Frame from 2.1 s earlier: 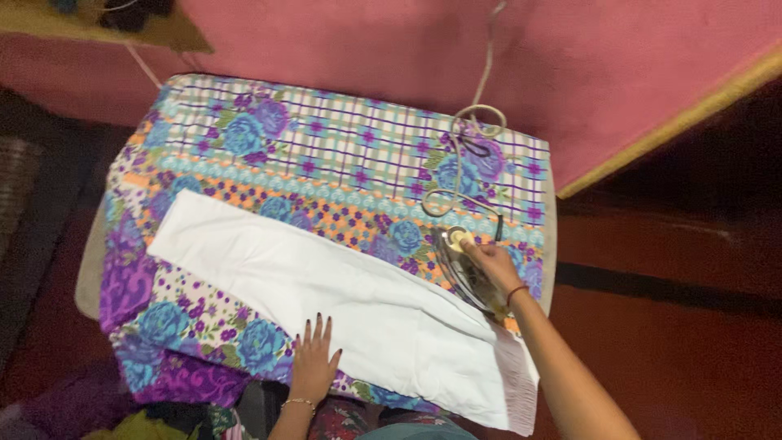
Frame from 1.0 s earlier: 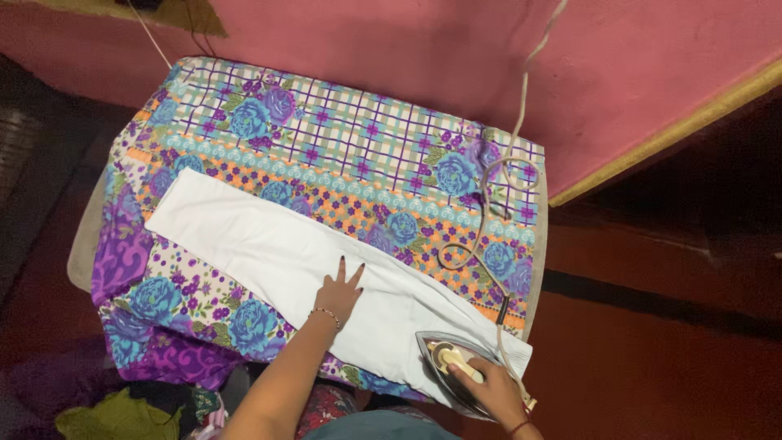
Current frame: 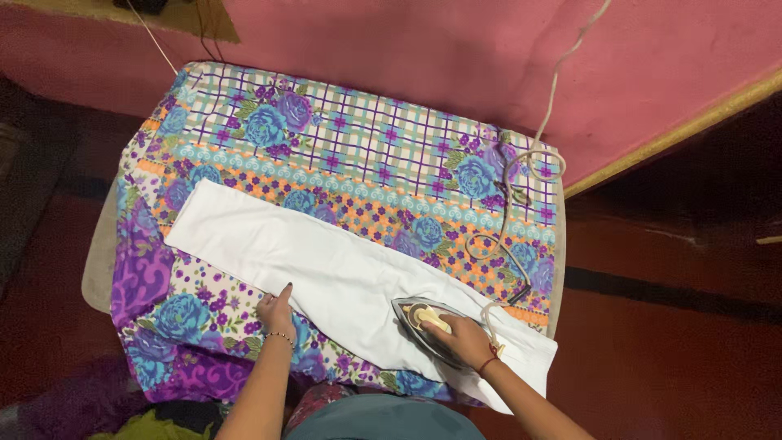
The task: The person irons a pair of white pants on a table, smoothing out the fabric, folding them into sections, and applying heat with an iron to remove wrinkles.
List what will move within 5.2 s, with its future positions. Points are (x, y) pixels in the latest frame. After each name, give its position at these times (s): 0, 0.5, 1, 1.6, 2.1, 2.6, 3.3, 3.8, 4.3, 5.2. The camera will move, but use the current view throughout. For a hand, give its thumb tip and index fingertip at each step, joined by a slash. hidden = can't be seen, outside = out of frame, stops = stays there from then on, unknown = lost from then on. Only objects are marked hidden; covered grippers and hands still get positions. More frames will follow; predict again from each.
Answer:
corded iron with cream handle: (434, 330) (370, 285) (392, 301) (473, 353) (472, 350) (423, 325) (375, 304) (320, 282) (306, 278) (291, 267)
white pants: (357, 291) (347, 293) (348, 288) (356, 289) (362, 292) (355, 292) (341, 290) (343, 287) (350, 293) (333, 276)
left hand: (290, 281)/(281, 288) (267, 274)/(269, 274) (288, 285)/(290, 284) (279, 280)/(278, 278) (286, 272)/(285, 262) (244, 263)/(251, 264) (208, 235)/(212, 231) (162, 228)/(189, 230) (215, 204)/(204, 214) (190, 181)/(190, 184)
right hand: (425, 326)/(433, 323) (353, 278)/(371, 278) (386, 299)/(403, 298) (473, 357)/(485, 345) (474, 357)/(487, 346) (420, 330)/(437, 323) (371, 309)/(389, 305) (314, 287)/(335, 284) (297, 286)/(319, 278) (281, 277)/(306, 270)

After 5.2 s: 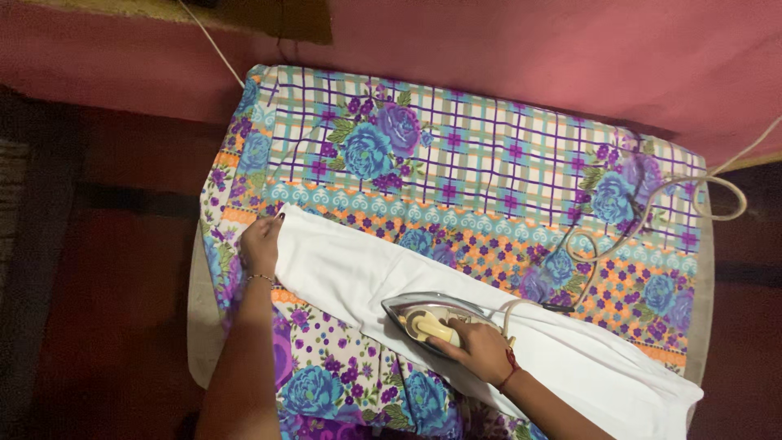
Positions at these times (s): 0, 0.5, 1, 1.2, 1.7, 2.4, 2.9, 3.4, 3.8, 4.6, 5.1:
corded iron with cream handle: (435, 325) (412, 317) (489, 359) (498, 364) (480, 351) (398, 300) (392, 292) (449, 322) (423, 304) (317, 242) (339, 251)
left hand: (281, 218)/(276, 218) (275, 237)/(271, 230) (271, 230)/(263, 229) (272, 228)/(264, 225) (271, 225)/(264, 221) (267, 226)/(261, 221) (269, 226)/(263, 218) (266, 223)/(259, 218) (268, 225)/(260, 222) (248, 265)/(240, 260) (285, 285)/(285, 284)
right hand: (433, 343)/(447, 325) (408, 330)/(422, 319) (492, 373)/(504, 357) (503, 380)/(513, 361) (481, 364)/(493, 350) (386, 306)/(403, 302) (378, 297)/(397, 291) (447, 331)/(463, 324) (418, 313)/(436, 309) (296, 248)/(325, 255) (321, 250)/(346, 253)

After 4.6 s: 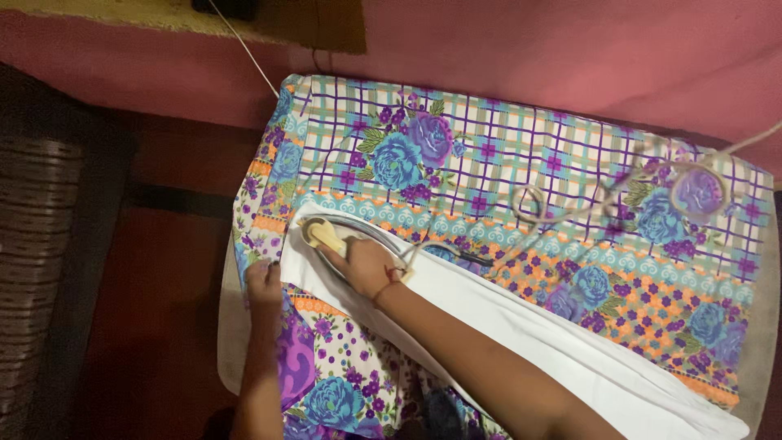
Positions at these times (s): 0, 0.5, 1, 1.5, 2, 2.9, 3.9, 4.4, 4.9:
corded iron with cream handle: (342, 246) (364, 254) (445, 331) (433, 320) (345, 275) (558, 414) outside (741, 391) (760, 397)
white pants: (501, 332) (501, 332) (501, 332) (501, 332) (501, 332) (501, 332) (501, 332) (501, 332) (523, 333)
left hand: (275, 264)/(268, 259) (310, 285)/(310, 284) (310, 268)/(313, 272) (285, 277)/(282, 271) (313, 353)/(299, 329) (341, 326)/(330, 294) (464, 374)/(450, 363) (474, 397)/(464, 382) (640, 434)/(662, 383)
right hand: (321, 251)/(350, 258) (346, 254)/(371, 257) (441, 339)/(459, 333) (427, 328)/(446, 326) (323, 279)/(354, 282) (560, 425)/(565, 410) outside (755, 383)/(738, 369) outside/(767, 395)

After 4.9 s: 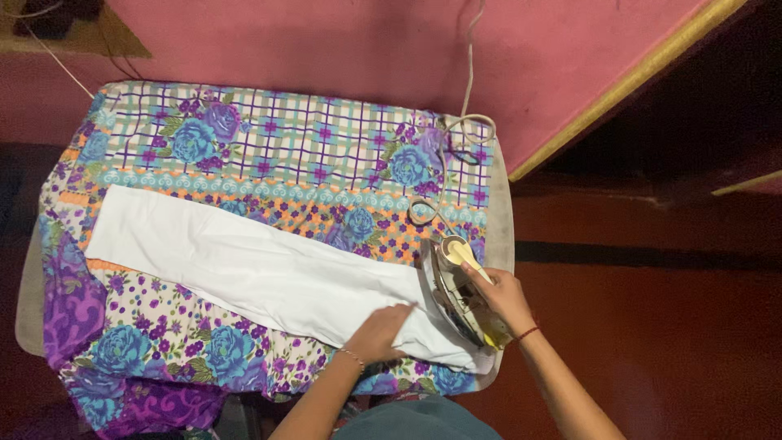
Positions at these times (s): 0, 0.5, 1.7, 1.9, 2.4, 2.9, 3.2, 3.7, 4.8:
corded iron with cream handle: (462, 291) (472, 257) (456, 240) (456, 241) (466, 237) stops
left hand: (401, 353)/(410, 303) (386, 388)/(399, 368) (406, 381)/(413, 343) (404, 380)/(412, 344) (396, 381)/(415, 350) (386, 387)/(412, 359) (386, 389)/(411, 360) (388, 386)/(407, 352) (390, 370)/(414, 343)
right hand: (467, 268)/(471, 290) (468, 235)/(478, 247) (454, 240)/(473, 225) (452, 226)/(468, 219) (441, 329)/(437, 314) (436, 369)/(423, 347) (429, 369)/(414, 343) (454, 347)/(473, 331) (487, 305)/(499, 290)

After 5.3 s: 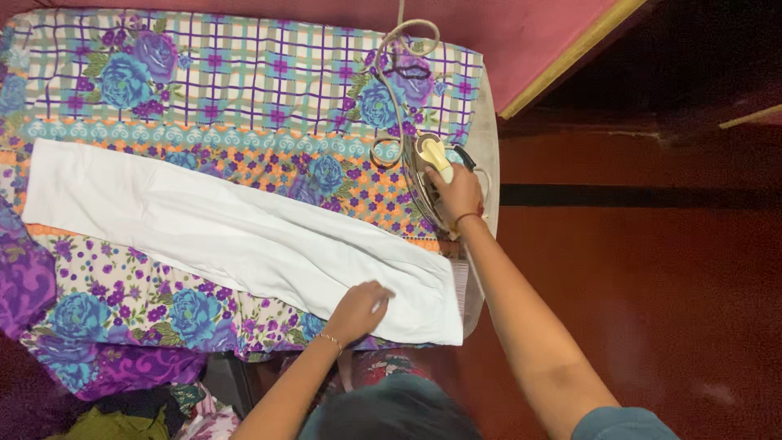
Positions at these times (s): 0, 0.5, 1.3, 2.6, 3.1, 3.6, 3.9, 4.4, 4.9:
corded iron with cream handle: (437, 183) (478, 207) (461, 195) (443, 183) stops
white pants: (250, 240) (250, 240) (250, 240) (250, 240) (250, 240) (261, 239) (255, 246) (245, 246) (285, 254)
left hand: (385, 301)/(391, 290) (432, 213)/(435, 210) (398, 241)/(401, 241) (367, 235)/(413, 235) (326, 287)/(329, 280) (296, 280)/(303, 283) (296, 287)/(303, 292) (273, 276)/(282, 279) (247, 270)/(256, 267)
right hand: (427, 173)/(445, 175) (493, 208)/(496, 216) (464, 188)/(475, 187) (375, 245)/(377, 206) (457, 268)/(480, 257) (457, 287)/(464, 281) (469, 287)/(473, 280) (466, 272)/(456, 273) (489, 260)/(474, 249)

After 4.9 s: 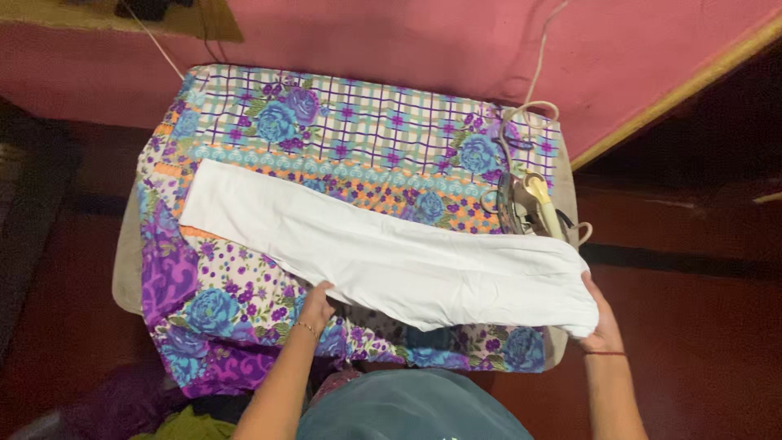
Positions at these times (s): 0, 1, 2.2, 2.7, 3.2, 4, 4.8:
white pants: (391, 260) (362, 267) (350, 250) (350, 250) (350, 250) (365, 263) (389, 264)
left hand: (331, 282)/(336, 282) (264, 268)/(271, 268) (340, 261)/(329, 229) (356, 301)/(354, 261) (380, 301)/(373, 262) (408, 325)/(404, 293) (446, 347)/(442, 301)
right hand: (579, 274)/(558, 267) (535, 304)/(558, 311) (446, 293)/(458, 276) (476, 337)/(496, 312) (474, 333)/(484, 306) (522, 301)/(541, 292) (546, 287)/(558, 282)

